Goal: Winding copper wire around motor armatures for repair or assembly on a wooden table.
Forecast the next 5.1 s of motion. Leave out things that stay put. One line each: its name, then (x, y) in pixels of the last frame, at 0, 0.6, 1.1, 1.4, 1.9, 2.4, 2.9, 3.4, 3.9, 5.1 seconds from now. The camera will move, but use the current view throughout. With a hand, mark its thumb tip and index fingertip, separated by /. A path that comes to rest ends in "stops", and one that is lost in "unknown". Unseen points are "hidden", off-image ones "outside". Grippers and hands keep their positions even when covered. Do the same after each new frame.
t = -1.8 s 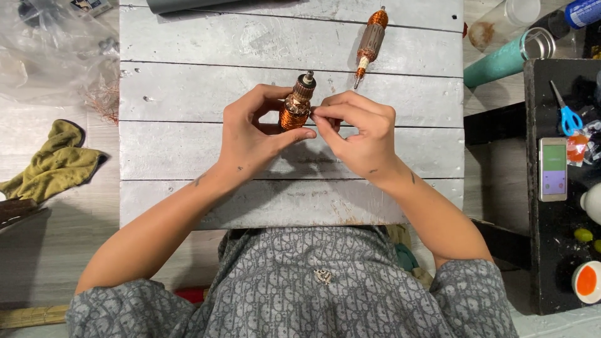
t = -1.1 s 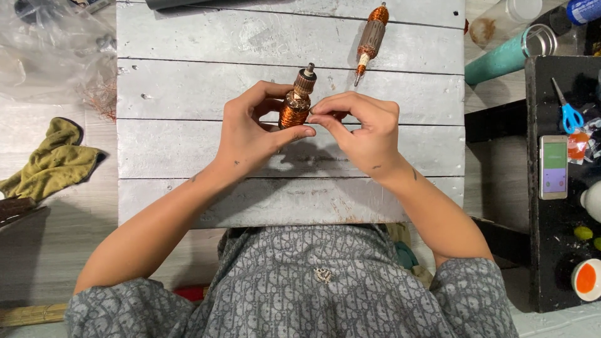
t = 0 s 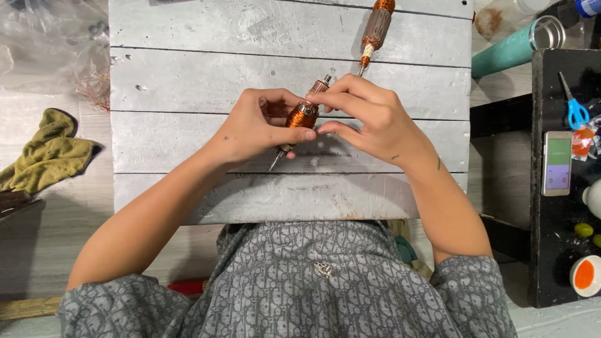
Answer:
copper-wound motor armature: (303, 115) (301, 133) (303, 137) (303, 137) (302, 136) (300, 132) (301, 129) (302, 116) (302, 99) (299, 101)
left hand: (311, 137)/(310, 110) (312, 156)/(310, 126) (310, 157)/(307, 134) (307, 154)/(306, 133) (303, 150)/(307, 135) (303, 144)/(309, 133) (304, 142)/(312, 132) (308, 130)/(318, 122) (306, 110)/(317, 106) (304, 109)/(312, 105)
right hand: (317, 125)/(308, 98) (311, 135)/(303, 124) (319, 129)/(319, 131) (314, 123)/(324, 126) (310, 120)/(322, 124) (312, 114)/(316, 117) (308, 115)/(311, 116) (304, 130)/(323, 118) (317, 116)/(321, 114) (315, 105)/(310, 112)

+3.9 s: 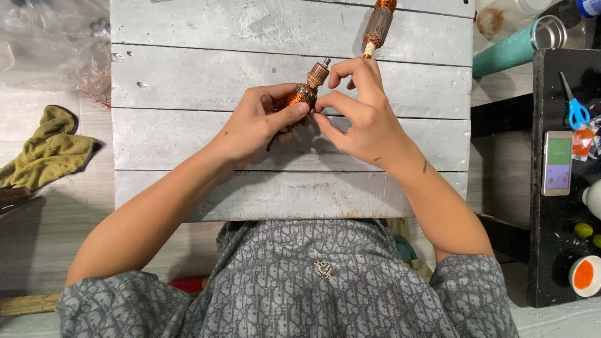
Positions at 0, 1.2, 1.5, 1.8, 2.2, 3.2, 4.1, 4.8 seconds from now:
copper-wound motor armature: (302, 98) (299, 99) (297, 119) (298, 129) (296, 132) (299, 94) (301, 99) (302, 103)
left hand: (306, 108)/(318, 105) (304, 108)/(312, 104) (305, 131)/(309, 124) (312, 141)/(299, 145) (315, 140)/(296, 155) (292, 93)/(292, 68) (281, 88)/(286, 86) (283, 85)/(286, 95)
right hand: (317, 114)/(322, 113) (316, 103)/(310, 110) (304, 113)/(303, 125) (299, 115)/(301, 120) (302, 119)/(303, 123) (295, 107)/(285, 86) (306, 98)/(296, 91) (308, 97)/(295, 97)

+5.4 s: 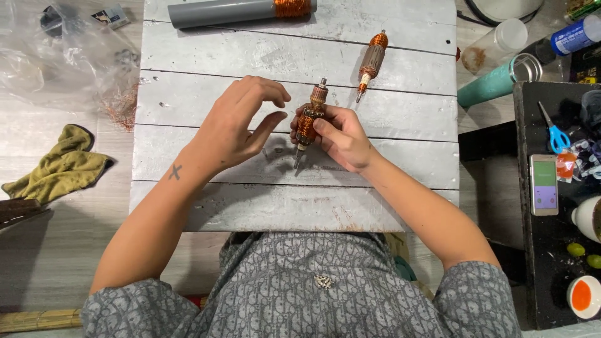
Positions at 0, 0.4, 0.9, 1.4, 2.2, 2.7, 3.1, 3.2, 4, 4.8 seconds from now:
copper-wound motor armature: (309, 123) (305, 126) (303, 129) (303, 130) (302, 134) (301, 136) (301, 135) (301, 136) (312, 122) (308, 126)
left hand: (282, 107)/(285, 104) (288, 120)/(293, 113) (288, 122)/(292, 115) (286, 135)/(298, 121) (287, 147)/(300, 123) (282, 141)/(289, 139) (284, 139)/(286, 141) (281, 139)/(286, 141) (285, 121)/(289, 116) (286, 132)/(286, 112)
right hand: (314, 119)/(298, 111) (307, 120)/(297, 120) (303, 119)/(300, 125) (308, 130)/(293, 121) (296, 124)/(298, 133) (296, 123)/(294, 132) (297, 121)/(299, 132) (296, 123)/(295, 132) (312, 111)/(302, 117) (305, 118)/(304, 126)

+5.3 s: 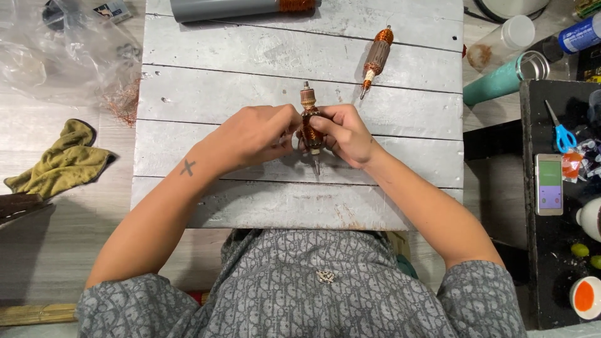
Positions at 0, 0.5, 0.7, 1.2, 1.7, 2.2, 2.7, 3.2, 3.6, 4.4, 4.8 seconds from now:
copper-wound motor armature: (312, 128) (314, 133) (314, 133) (315, 129) (315, 130) (312, 124) (315, 120) (329, 106) (328, 103) (324, 113) (324, 121)
left hand: (286, 133)/(290, 129) (298, 130)/(291, 138) (296, 133)/(293, 136) (301, 135)/(297, 119) (295, 126)/(293, 131) (295, 126)/(286, 126) (293, 117)/(290, 116) (312, 124)/(319, 129) (318, 125)/(319, 121) (319, 134)/(314, 138) (313, 133)/(312, 143)
right hand: (305, 116)/(305, 129) (308, 120)/(305, 130) (311, 120)/(308, 132) (314, 117)/(305, 128) (319, 109)/(303, 128) (316, 121)/(304, 120) (315, 119)/(305, 112) (332, 114)/(325, 92) (332, 110)/(322, 87) (326, 121)/(315, 100) (329, 131)/(317, 110)

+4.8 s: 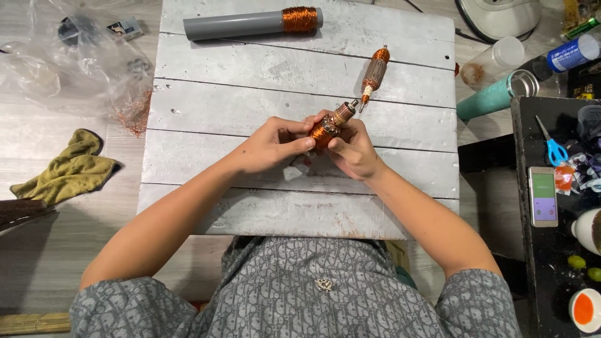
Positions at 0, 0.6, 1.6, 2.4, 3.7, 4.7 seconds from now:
left hand: (314, 142)/(313, 151) (319, 146)/(325, 149) (321, 155)/(327, 142) (319, 150)/(322, 142) (317, 140)/(316, 131) (322, 137)/(316, 121)
right hand: (329, 140)/(318, 121) (328, 141)/(320, 124) (323, 148)/(317, 133) (319, 147)/(312, 128) (310, 150)/(311, 111) (322, 148)/(310, 126)

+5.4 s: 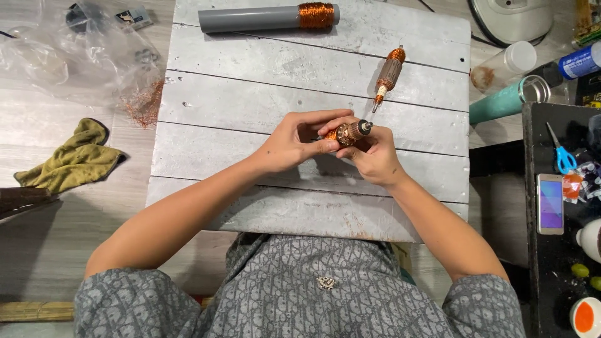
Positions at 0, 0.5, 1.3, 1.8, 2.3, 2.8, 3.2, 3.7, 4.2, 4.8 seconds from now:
copper-wound motor armature: (340, 135) (340, 141) (331, 148) (332, 162) (334, 151) (332, 143) (328, 132) (337, 118) (334, 117) (317, 110)
left hand: (340, 147)/(349, 110) (338, 149)/(348, 116) (303, 112)/(345, 105) (325, 139)/(330, 135) (318, 124)/(326, 124) (317, 117)/(323, 119) (317, 107)/(323, 104) (329, 143)/(338, 111) (331, 138)/(336, 134) (312, 121)/(316, 110)
right hand: (329, 154)/(326, 129) (329, 158)/(329, 131) (336, 156)/(319, 144) (338, 166)/(324, 166) (352, 144)/(324, 145) (349, 142)/(315, 124) (323, 162)/(314, 114) (322, 146)/(358, 70) (313, 151)/(353, 69) (355, 104)/(360, 103)

